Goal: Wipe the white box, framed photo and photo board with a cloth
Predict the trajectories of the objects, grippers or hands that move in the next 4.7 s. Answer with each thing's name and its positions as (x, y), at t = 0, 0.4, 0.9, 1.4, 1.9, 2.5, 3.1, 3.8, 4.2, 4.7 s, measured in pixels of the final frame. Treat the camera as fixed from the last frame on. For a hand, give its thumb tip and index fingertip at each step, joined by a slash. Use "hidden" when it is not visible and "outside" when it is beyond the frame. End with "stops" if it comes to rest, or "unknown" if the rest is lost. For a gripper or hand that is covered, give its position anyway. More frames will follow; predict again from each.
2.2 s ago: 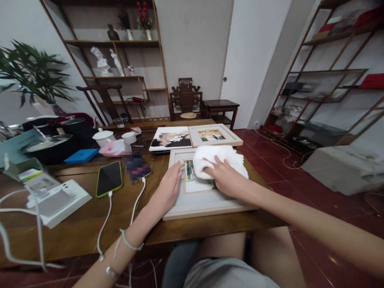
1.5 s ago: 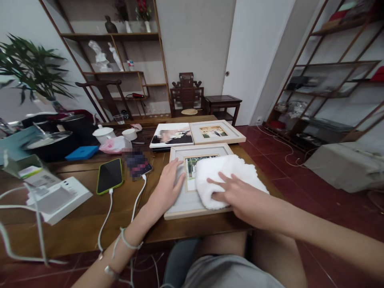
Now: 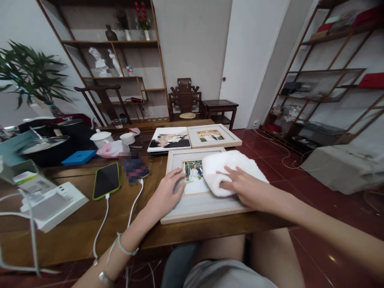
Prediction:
white folded cloth: (232, 172) (226, 178) (220, 171) (217, 171) (216, 180) (210, 155) (218, 200) (195, 175) (231, 185) (224, 164)
left hand: (186, 183)/(188, 177) (184, 182)/(188, 173) (184, 182)/(188, 174) (183, 182)/(186, 173) (179, 180)/(184, 172) (179, 181)/(184, 172) (178, 182)/(185, 172) (170, 170)/(168, 158) (182, 181)/(181, 167) (183, 181)/(186, 174)
right hand: (243, 192)/(218, 189) (237, 200)/(210, 190) (226, 188)/(203, 185) (223, 190)/(200, 182) (223, 201)/(199, 200) (214, 170)/(194, 163) (234, 228)/(202, 226) (193, 200)/(171, 195) (247, 210)/(218, 211) (231, 182)/(210, 179)

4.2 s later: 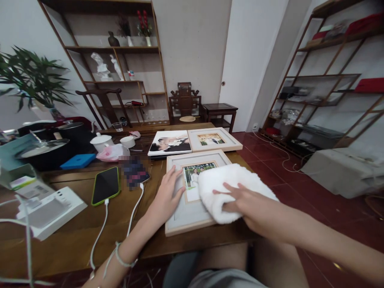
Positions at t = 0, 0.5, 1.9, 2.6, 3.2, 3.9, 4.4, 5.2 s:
white folded cloth: (234, 190) (226, 168) (223, 181) (223, 174) (228, 176) (229, 172) (232, 185) (229, 173)
left hand: (184, 186)/(183, 171) (185, 185)/(188, 178) stops
right hand: (251, 216)/(221, 217) (234, 187)/(212, 184) (222, 201)/(211, 197) (238, 189)/(222, 193) (245, 197)/(220, 198) (239, 193)/(218, 192) (244, 211)/(217, 204) (238, 195)/(216, 191)

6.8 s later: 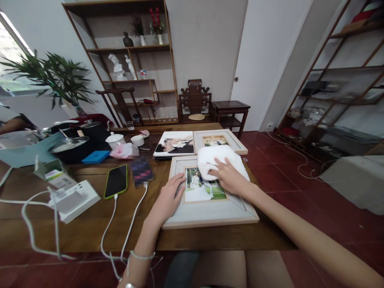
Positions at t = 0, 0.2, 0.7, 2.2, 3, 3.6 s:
white folded cloth: (221, 163) (228, 187) (225, 166) (217, 213) (197, 176) (234, 188)
left hand: (184, 186)/(188, 180) (185, 186)/(189, 180) (185, 187)/(188, 176) (181, 186)/(187, 176) (172, 177)/(169, 164) (179, 183)/(174, 177)
right hand: (226, 178)/(207, 174) (236, 213)/(211, 206) (227, 180)/(210, 171) (224, 250)/(199, 245) (192, 197)/(175, 189) (250, 215)/(226, 210)

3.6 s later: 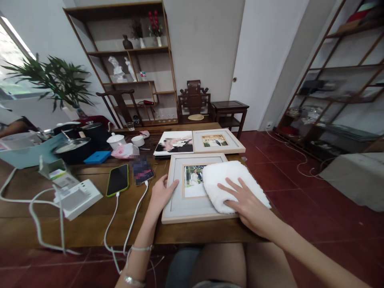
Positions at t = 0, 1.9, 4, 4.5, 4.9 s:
white folded cloth: (233, 186) (233, 202) (234, 209) (242, 209) (240, 209)
wood-framed garden wedding photo: (202, 182) (215, 135) stops
white wedding portrait photo board: (175, 142) (175, 142) (156, 153) (169, 184) (168, 189)
right hand: (247, 209)/(224, 206) (240, 140)/(240, 143) (255, 192)/(261, 202) (269, 193)/(274, 203) (261, 191)/(269, 182)

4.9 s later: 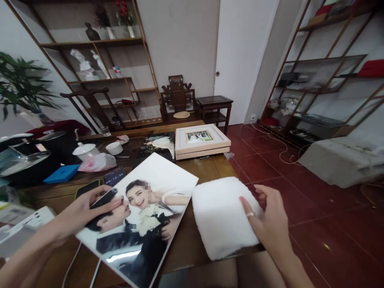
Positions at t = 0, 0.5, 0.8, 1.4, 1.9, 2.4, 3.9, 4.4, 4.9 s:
white folded cloth: (227, 216) (227, 216) (230, 215) (244, 180) (251, 177) (224, 186) (215, 175) stops
white wedding portrait photo board: (143, 210) (128, 216) (125, 222) (133, 229) (173, 212) (189, 201) (193, 200) stops
left hand: (124, 202)/(120, 194) (98, 208)/(95, 195) (97, 212)/(94, 198) (110, 220)/(109, 209) (155, 194)/(157, 185) (178, 191)/(177, 173) (171, 210)/(173, 192) (172, 211)/(172, 191) (165, 207)/(167, 189)
right hand: (245, 200)/(253, 188) (242, 206)/(243, 187) (245, 218)/(252, 201) (257, 182)/(251, 186) (260, 165)/(256, 157) (228, 202)/(223, 208) (217, 193)/(206, 192) (217, 189)/(205, 186) (218, 189)/(205, 186)

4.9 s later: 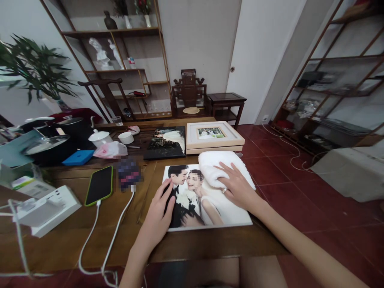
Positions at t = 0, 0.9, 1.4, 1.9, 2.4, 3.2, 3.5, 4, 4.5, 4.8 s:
white folded cloth: (224, 170) (226, 174) (224, 185) (226, 192) (219, 170) (218, 175) (218, 176) (222, 196) (219, 203) (215, 205)
right hand: (228, 187)/(215, 183) (230, 193)/(217, 189) (232, 220)/(217, 216) (233, 222)/(219, 218) (223, 185)/(210, 179) (224, 193)/(209, 186) (223, 196)/(207, 188) (231, 223)/(212, 214) (219, 233)/(204, 225) (219, 235)/(200, 226)

